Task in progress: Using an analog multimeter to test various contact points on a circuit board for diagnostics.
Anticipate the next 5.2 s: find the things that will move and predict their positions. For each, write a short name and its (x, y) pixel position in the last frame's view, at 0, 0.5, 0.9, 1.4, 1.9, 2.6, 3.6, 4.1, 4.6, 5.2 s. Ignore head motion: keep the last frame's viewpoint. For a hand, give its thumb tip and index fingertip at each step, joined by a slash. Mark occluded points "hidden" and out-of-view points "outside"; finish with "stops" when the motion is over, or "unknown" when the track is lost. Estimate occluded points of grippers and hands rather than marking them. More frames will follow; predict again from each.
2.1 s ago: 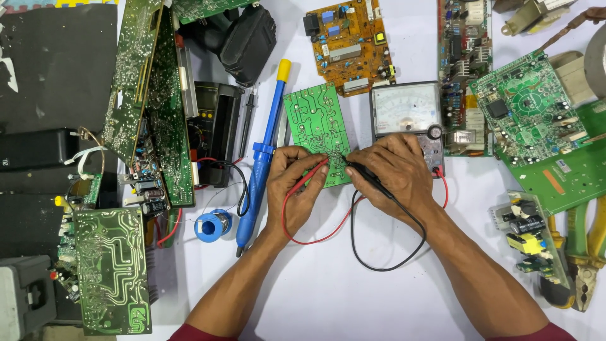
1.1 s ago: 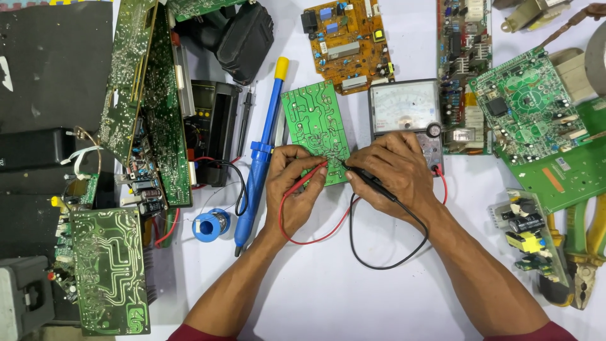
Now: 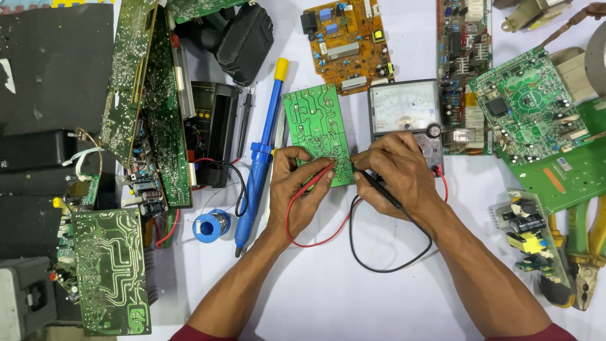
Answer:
black multimeter probe: (381, 189) (380, 187) (377, 186) (375, 187) (375, 186) (368, 182) stops
right hand: (356, 172)/(358, 169) (356, 170)/(359, 169) (355, 168)/(358, 165) (354, 167)/(357, 164) (358, 164)/(359, 164) (345, 163)/(348, 159) (346, 170)/(346, 164) (346, 165)/(344, 160) (344, 167)/(346, 161) (345, 171)/(346, 167)

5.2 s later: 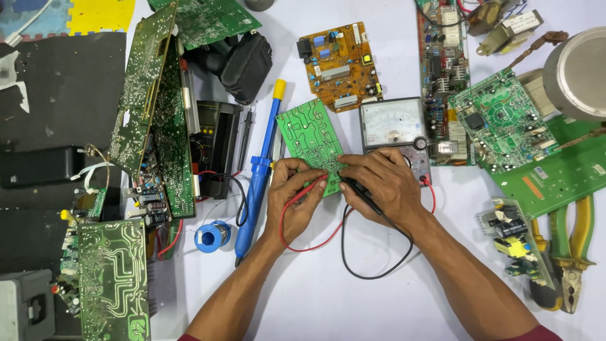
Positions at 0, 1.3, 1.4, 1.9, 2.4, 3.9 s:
left hand: (324, 182)/(324, 171) (320, 180)/(322, 170) (321, 181)/(322, 171) (320, 180)/(321, 171) (320, 180)/(321, 168) (312, 174)/(311, 163)

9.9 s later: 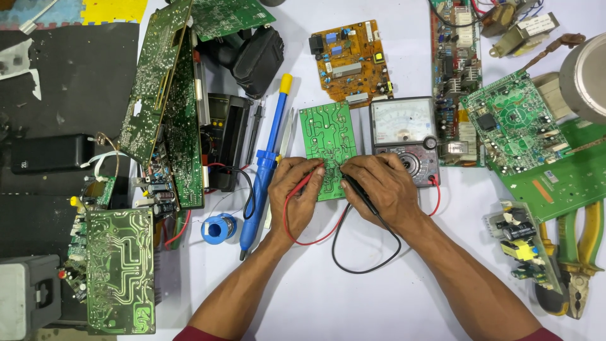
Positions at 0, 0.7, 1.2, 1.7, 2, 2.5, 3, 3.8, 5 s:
left hand: (321, 170)/(322, 160) (322, 173)/(324, 167) (322, 173)/(324, 167) (322, 173)/(324, 165) (323, 173)/(324, 165) (322, 173)/(324, 165) (321, 172)/(323, 166) (323, 175)/(324, 170) (321, 175)/(320, 177)

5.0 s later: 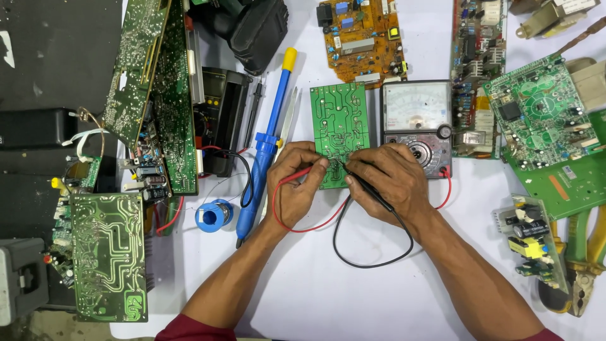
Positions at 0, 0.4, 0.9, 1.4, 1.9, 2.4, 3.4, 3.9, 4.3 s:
red multimeter probe: (298, 174) (299, 173) (295, 172) (297, 172) (299, 171) (306, 172) (311, 165) (314, 164) (316, 161)
black multimeter probe: (372, 191) (372, 189) (371, 188) (364, 186) (368, 189) (370, 185) (366, 181) stops
left hand: (323, 161)/(322, 164) (325, 161)/(322, 164) (319, 156)/(320, 160) (320, 156)/(320, 157) (322, 155)/(322, 155) (332, 159)/(328, 152) (332, 157)/(330, 146) stops
right hand: (347, 174)/(347, 170) (347, 175)/(344, 169) (346, 174)/(347, 170) (343, 170)/(344, 165) (343, 176)/(342, 170) (347, 166)/(349, 161) (348, 166)/(348, 156) (348, 165)/(348, 151) (350, 162)/(350, 148)

